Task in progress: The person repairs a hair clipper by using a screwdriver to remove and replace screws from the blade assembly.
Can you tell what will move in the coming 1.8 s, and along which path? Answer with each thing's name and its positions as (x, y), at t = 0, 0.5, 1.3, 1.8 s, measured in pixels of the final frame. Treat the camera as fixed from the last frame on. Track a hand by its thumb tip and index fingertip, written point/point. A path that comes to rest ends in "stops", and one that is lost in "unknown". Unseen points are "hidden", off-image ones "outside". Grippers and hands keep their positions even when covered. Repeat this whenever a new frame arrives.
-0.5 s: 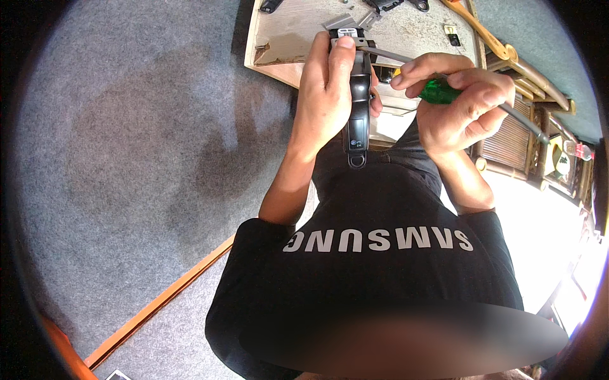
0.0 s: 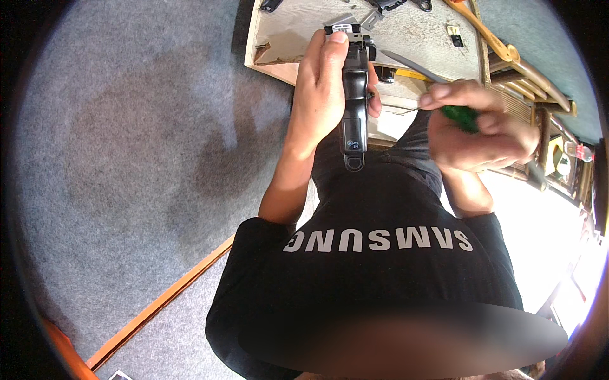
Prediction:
black hair clipper: (355, 93) (337, 92) (320, 84) (339, 94)
green-handled screwdriver: (461, 116) (450, 108) (410, 155) hidden
long thin metal file: (471, 103) (443, 96) (401, 95) (373, 94)
left hand: (335, 34)/(358, 58) (303, 34)/(360, 60) (278, 32)/(335, 40) (317, 43)/(371, 71)
right hand: (500, 140)/(480, 109) (474, 62)/(442, 93) (394, 119)/(385, 147) (372, 113)/(362, 140)

